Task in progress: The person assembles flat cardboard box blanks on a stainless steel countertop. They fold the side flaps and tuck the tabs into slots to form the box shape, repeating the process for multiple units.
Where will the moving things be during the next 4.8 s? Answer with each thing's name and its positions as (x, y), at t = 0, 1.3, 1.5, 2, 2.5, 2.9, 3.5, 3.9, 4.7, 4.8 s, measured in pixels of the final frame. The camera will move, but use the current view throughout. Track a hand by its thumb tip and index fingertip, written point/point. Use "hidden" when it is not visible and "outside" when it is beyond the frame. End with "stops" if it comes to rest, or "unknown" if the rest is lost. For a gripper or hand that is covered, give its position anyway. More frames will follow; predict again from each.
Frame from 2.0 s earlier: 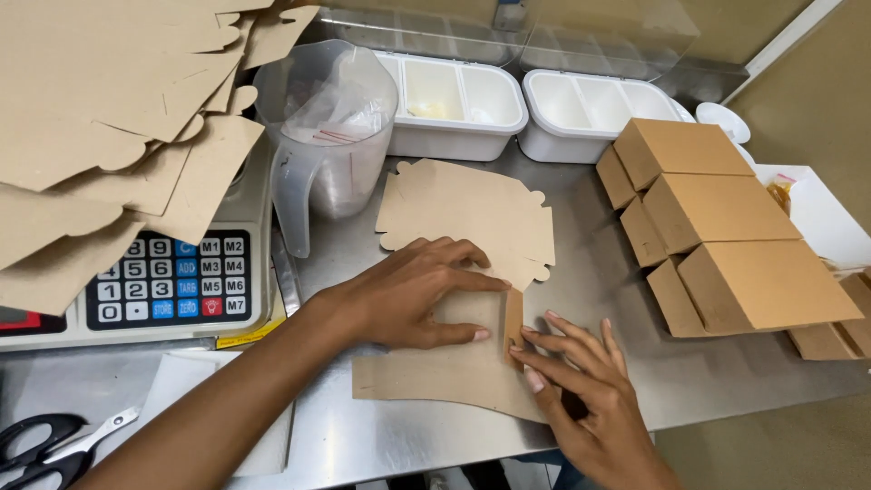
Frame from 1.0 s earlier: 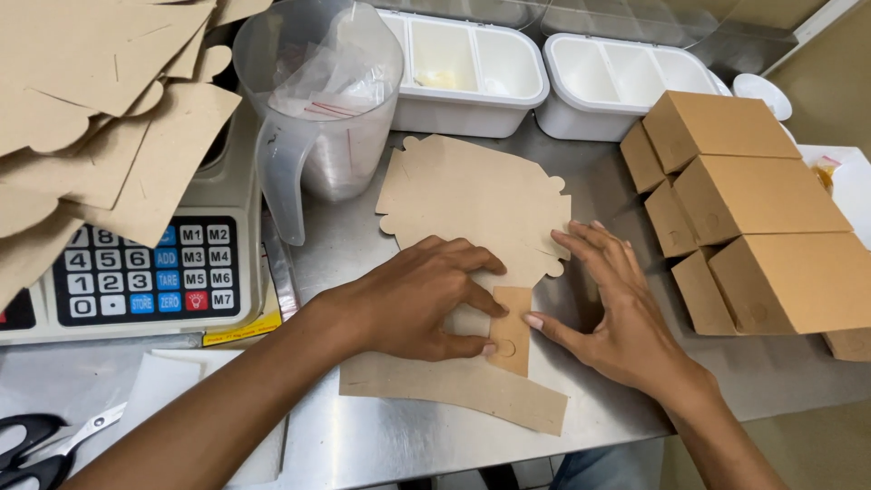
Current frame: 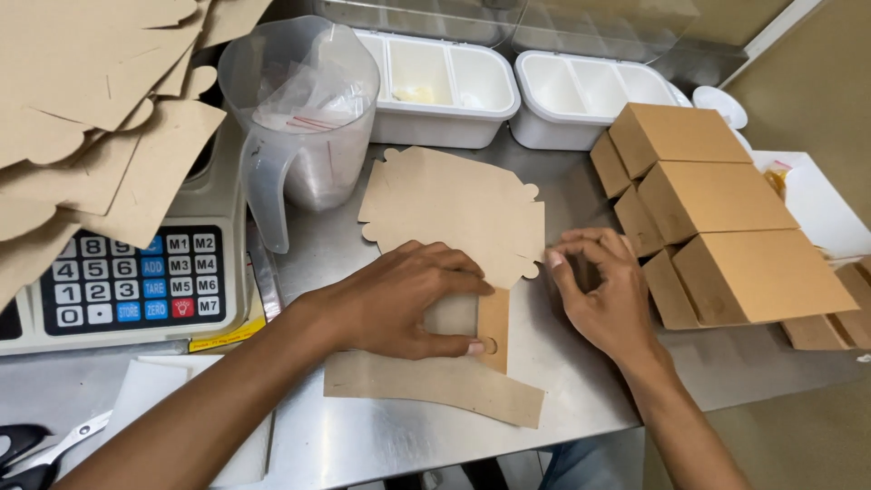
flat brown cardboard box blank: (441, 286) (443, 313) (437, 307) (435, 302) stops
left hand: (480, 347)/(490, 301) (482, 382)/(502, 346) (489, 367)/(482, 342) (482, 335)/(476, 313) (480, 325)/(475, 312) (479, 321)/(465, 318) (482, 327)/(477, 314) stops
right hand: (552, 262)/(552, 256) (548, 302)/(508, 299) (503, 305)/(484, 298) (493, 293)/(468, 232) (487, 292)/(464, 221) (488, 272)/(465, 219) (489, 294)/(468, 222) (489, 305)/(466, 225) (491, 274)/(468, 224) (491, 272)/(468, 223)

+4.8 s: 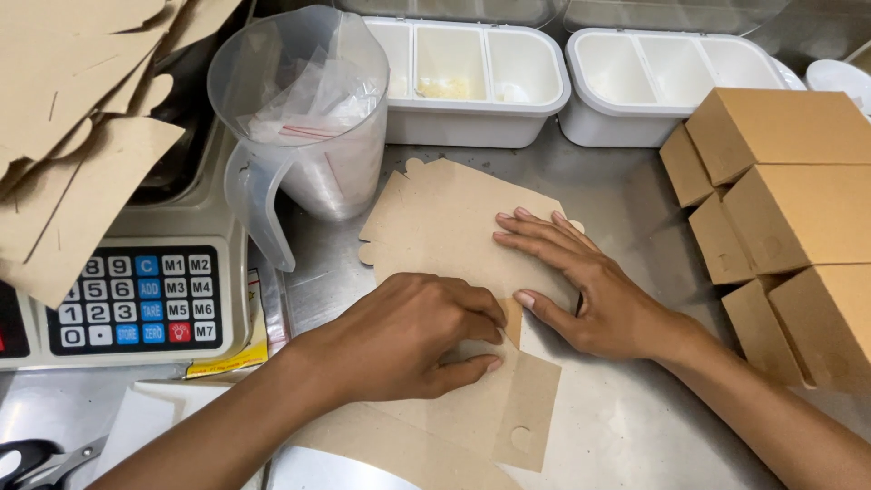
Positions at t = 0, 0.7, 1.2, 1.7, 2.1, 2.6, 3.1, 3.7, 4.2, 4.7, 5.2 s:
right hand: (519, 297)/(494, 237) (516, 314)/(493, 238) (511, 336)/(489, 244) (516, 309)/(494, 239) (518, 298)/(495, 238) (520, 294)/(497, 237) (517, 317)/(495, 240) (512, 336)/(491, 245) (516, 307)/(498, 238) (521, 295)/(502, 234) (514, 330)/(498, 239)

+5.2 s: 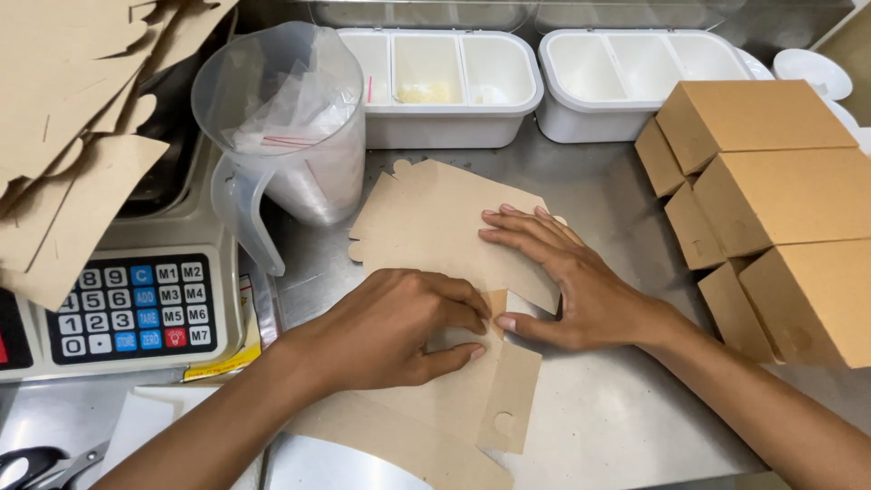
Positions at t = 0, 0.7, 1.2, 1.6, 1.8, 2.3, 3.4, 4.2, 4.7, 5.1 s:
flat brown cardboard box blank: (427, 317) (427, 322) (430, 320) (465, 318) (495, 321) (493, 319) (493, 317) (502, 328) (502, 329) (498, 335)
left hand: (480, 349)/(478, 337) (479, 350)/(476, 336) (479, 348)/(476, 336) (430, 239)/(431, 236) (408, 253)/(418, 247) (397, 278)/(406, 259) (417, 301)/(433, 230) (435, 330)/(442, 219) (435, 318)/(444, 217) (433, 307)/(441, 204)
right hand: (498, 321)/(479, 235) (498, 306)/(477, 234) (502, 289)/(481, 233) (539, 261)/(505, 251) (557, 247)/(524, 249) (531, 223)/(518, 238) (454, 303)/(444, 242) (453, 309)/(432, 241) (449, 318)/(428, 243) (444, 329)/(422, 250)

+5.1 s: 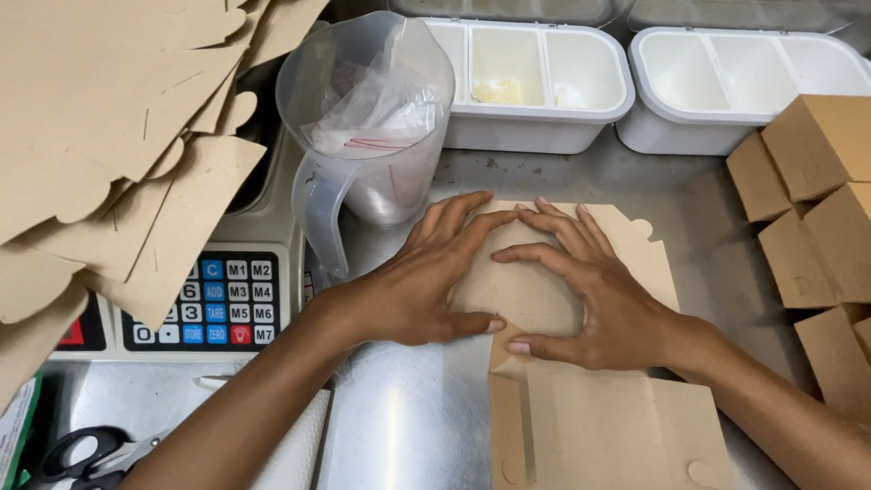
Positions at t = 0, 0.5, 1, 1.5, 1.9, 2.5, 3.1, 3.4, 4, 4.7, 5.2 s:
left hand: (501, 325)/(517, 216) (500, 319)/(517, 213) (495, 380)/(521, 218) (501, 375)/(524, 219) (502, 360)/(521, 220) (501, 323)/(519, 217) (509, 336)/(508, 220) (499, 378)/(515, 219) (502, 353)/(515, 220) (498, 318)/(513, 220) (503, 364)/(520, 220)

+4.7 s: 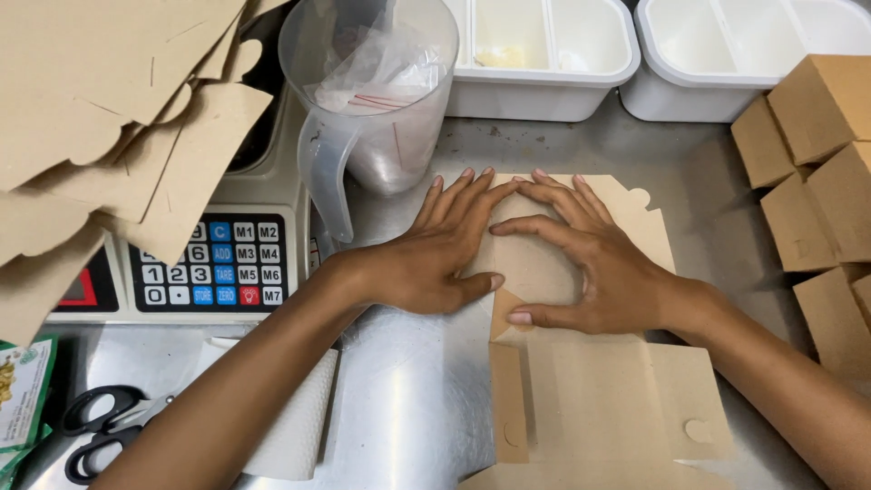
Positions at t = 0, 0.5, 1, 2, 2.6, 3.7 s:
flat brown cardboard box blank: (573, 335) (572, 338) (573, 335) (595, 353) (645, 167) (587, 279)
left hand: (502, 281)/(517, 185) (507, 325)/(524, 183) (508, 324)/(523, 183) (490, 320)/(507, 308) (492, 178)/(482, 160) (503, 275)/(475, 253)
right hand: (514, 320)/(493, 237) (515, 321)/(493, 238) (515, 321)/(492, 236) (682, 316)/(663, 325) (854, 192)/(821, 186) (682, 306)/(774, 322)

